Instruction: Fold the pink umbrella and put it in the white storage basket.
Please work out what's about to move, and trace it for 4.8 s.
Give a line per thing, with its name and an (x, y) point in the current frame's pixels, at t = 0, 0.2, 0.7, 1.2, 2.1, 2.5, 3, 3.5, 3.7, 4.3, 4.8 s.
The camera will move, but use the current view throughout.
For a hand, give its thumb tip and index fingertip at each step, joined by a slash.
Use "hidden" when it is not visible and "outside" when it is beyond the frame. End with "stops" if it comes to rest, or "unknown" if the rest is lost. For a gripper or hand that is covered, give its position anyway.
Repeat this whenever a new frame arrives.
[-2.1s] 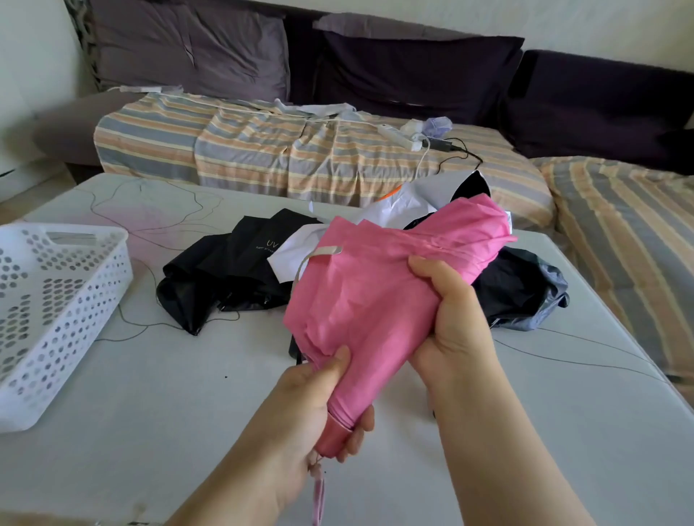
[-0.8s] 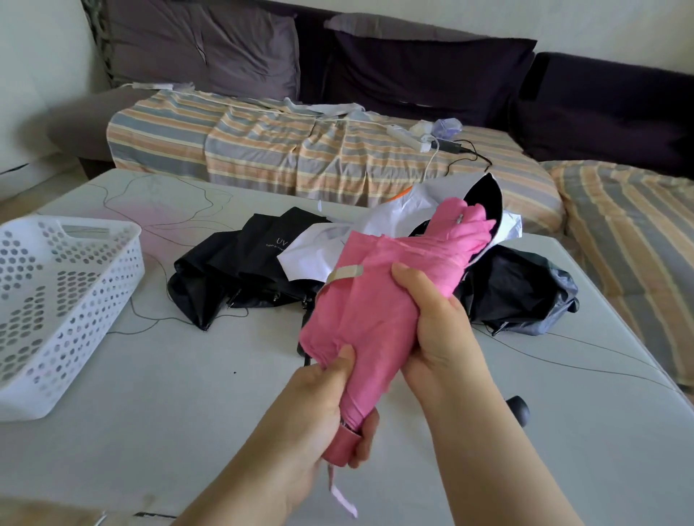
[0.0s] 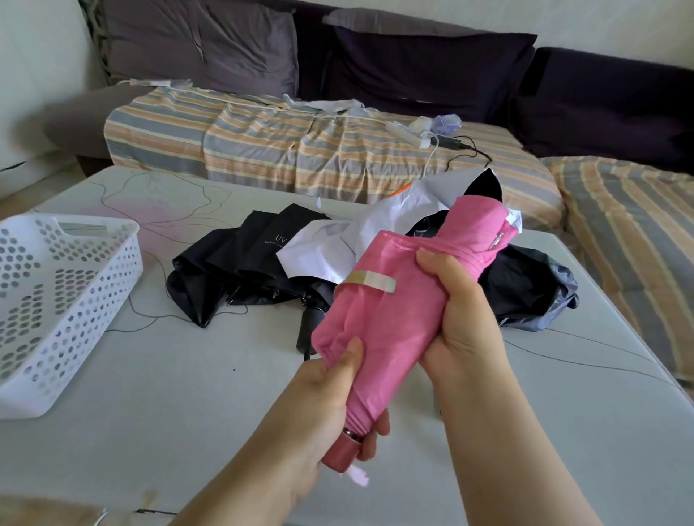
pink folding umbrella: (403, 309) (397, 311) (374, 292) (381, 307) (365, 321) (357, 299) (368, 303) (380, 300) (375, 308) (362, 304) (327, 302)
left hand: (358, 333)/(381, 402) (353, 336)/(364, 399) (344, 332)/(339, 392) (351, 325)/(318, 321) (363, 338)/(363, 387) (339, 325)/(338, 375) (324, 326)/(346, 334) (351, 358)/(336, 362) (343, 312)/(345, 338) (347, 351)/(361, 324) (319, 349)/(331, 309)
right hand: (402, 260)/(397, 253) (415, 255)/(427, 254) (362, 266)/(371, 265) (361, 278)/(371, 264) (351, 283)/(343, 280) (327, 288)/(329, 273) (336, 294)/(332, 287) (337, 287)/(338, 284) (335, 293)/(345, 280) (319, 305)/(334, 304) (324, 286)/(322, 331)

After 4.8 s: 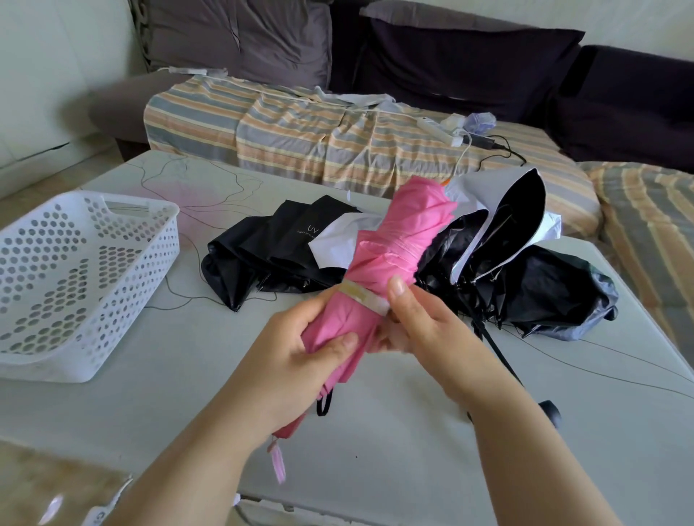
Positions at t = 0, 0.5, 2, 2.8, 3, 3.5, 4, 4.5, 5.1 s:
pink folding umbrella: (369, 293) (352, 292) (369, 306) (321, 286) (270, 264) (80, 251) (58, 267) (60, 235) (81, 258)
left hand: (359, 339)/(373, 300) (340, 338)/(352, 304) (353, 348)/(372, 300) (328, 328)/(302, 296) (214, 257)/(242, 299) outside (12, 280)/outside (49, 228)/(52, 225) (351, 313)/(346, 302)
right hand: (369, 277)/(359, 322) (361, 321)/(352, 281) (377, 326)/(385, 327) (294, 279)/(306, 278) (251, 241)/(256, 238) (21, 222)/(19, 226) (46, 298)/(21, 293) (180, 231)/(175, 212) (476, 305)/(497, 298)

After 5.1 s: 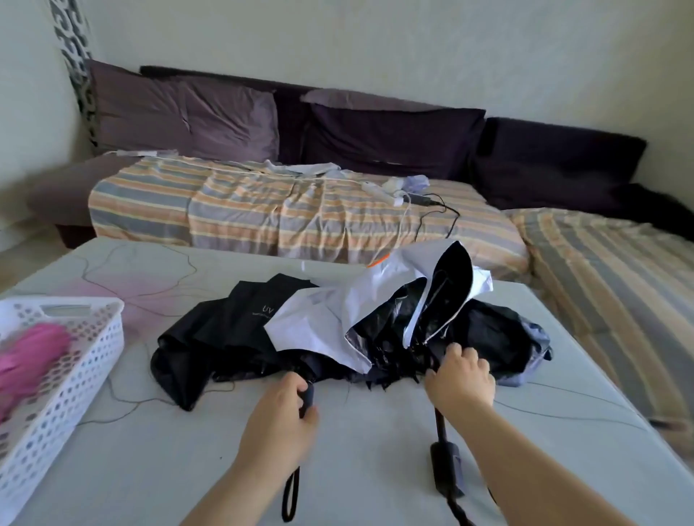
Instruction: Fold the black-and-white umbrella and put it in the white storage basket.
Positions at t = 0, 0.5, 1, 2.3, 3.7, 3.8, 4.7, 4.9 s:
black-and-white folding umbrella: (390, 304) (392, 275) (428, 178) (382, 248) (304, 283) (299, 301) (243, 361) (233, 368)
left hand: (311, 397)/(305, 387) (391, 381)/(394, 395) (441, 401)/(418, 458) (357, 454)/(334, 500) (152, 446)/(164, 410) (142, 412)/(85, 353) (162, 397)/(172, 395) (160, 394)/(170, 392)
right hand: (430, 367)/(448, 357) (427, 336)/(422, 365) (412, 309)/(400, 327) (434, 306)/(438, 312) (351, 314)/(343, 326) (347, 335)/(339, 347) (352, 350)/(380, 332) (296, 382)/(303, 405)

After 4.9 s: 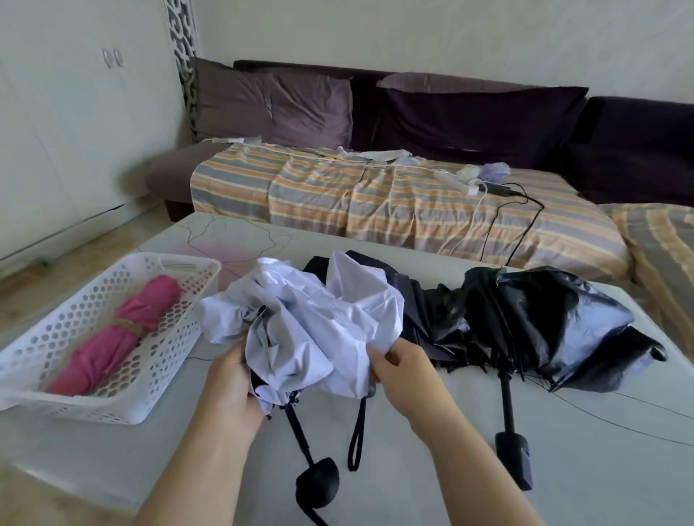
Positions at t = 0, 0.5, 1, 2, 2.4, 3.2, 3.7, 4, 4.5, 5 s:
black-and-white folding umbrella: (309, 329) (332, 353) (345, 350) (381, 360) (391, 357) (485, 365) (423, 347) (383, 354) (395, 364) (398, 365)
left hand: (252, 340)/(261, 337) (303, 336)/(299, 361) (350, 338)/(351, 340) (379, 364)/(359, 323) (371, 351)/(374, 368) (352, 359)/(369, 419) (399, 354)/(388, 326) (365, 368)/(349, 382) (366, 379)/(358, 387) (362, 371)/(351, 390)
right hand: (366, 348)/(372, 370) (393, 328)/(431, 269) (352, 351)/(359, 330) (364, 352)/(371, 335) (376, 345)/(371, 332) (480, 336)/(451, 342) (416, 328)/(397, 335) (434, 310)/(450, 315) (436, 348)/(432, 324) (437, 339)/(443, 272)

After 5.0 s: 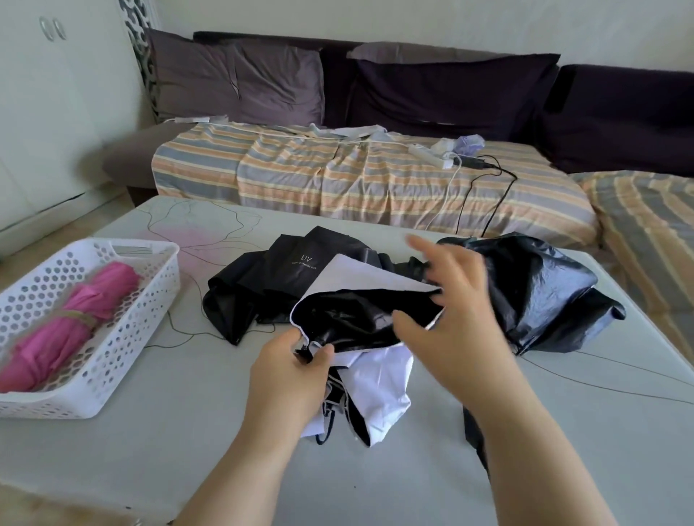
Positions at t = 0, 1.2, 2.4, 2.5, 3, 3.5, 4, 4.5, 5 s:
black-and-white folding umbrella: (360, 336) (354, 347) (374, 344) (379, 341) (378, 347) (380, 347) (375, 358) (370, 351) (358, 351)
left hand: (324, 345)/(310, 364) (332, 362)/(299, 310) (328, 353)/(328, 337) (328, 350)/(331, 335) (315, 343)/(322, 333) (326, 334)/(332, 331) (315, 329)/(322, 327) (313, 328)/(322, 329) (327, 328)/(328, 334)
right hand: (395, 306)/(398, 235) (403, 332)/(371, 314) (458, 328)/(451, 322) (481, 325)/(465, 318) (447, 334)/(435, 330) (422, 321)/(446, 312) (420, 373)/(419, 373) (381, 387)/(388, 397) (346, 380)/(353, 382)

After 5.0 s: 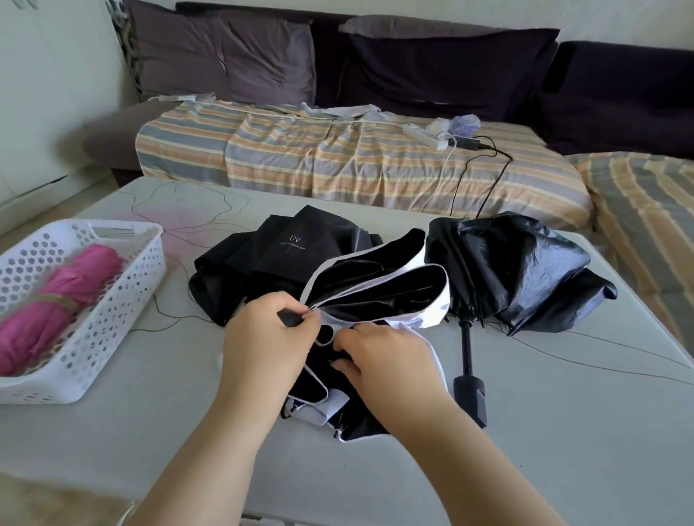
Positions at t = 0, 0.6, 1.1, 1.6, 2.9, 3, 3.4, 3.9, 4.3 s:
black-and-white folding umbrella: (347, 331) (360, 337) (364, 337) (365, 359) (337, 344) (333, 343) (334, 346) (341, 352) (332, 351)
left hand: (315, 308)/(315, 314) (340, 360)/(342, 298) (354, 368)/(348, 281) (377, 359)/(374, 298) (294, 293)/(286, 289) (283, 290)/(270, 286) (297, 298)/(286, 297) (325, 318)/(329, 298) (311, 313)/(324, 252)
right hand: (335, 360)/(342, 362) (375, 323)/(369, 323) (382, 317)/(378, 320) (367, 326)/(363, 325) (404, 337)/(404, 298) (400, 331)/(407, 309) (379, 316)/(394, 260) (347, 320)/(338, 323) (338, 324)/(326, 310)

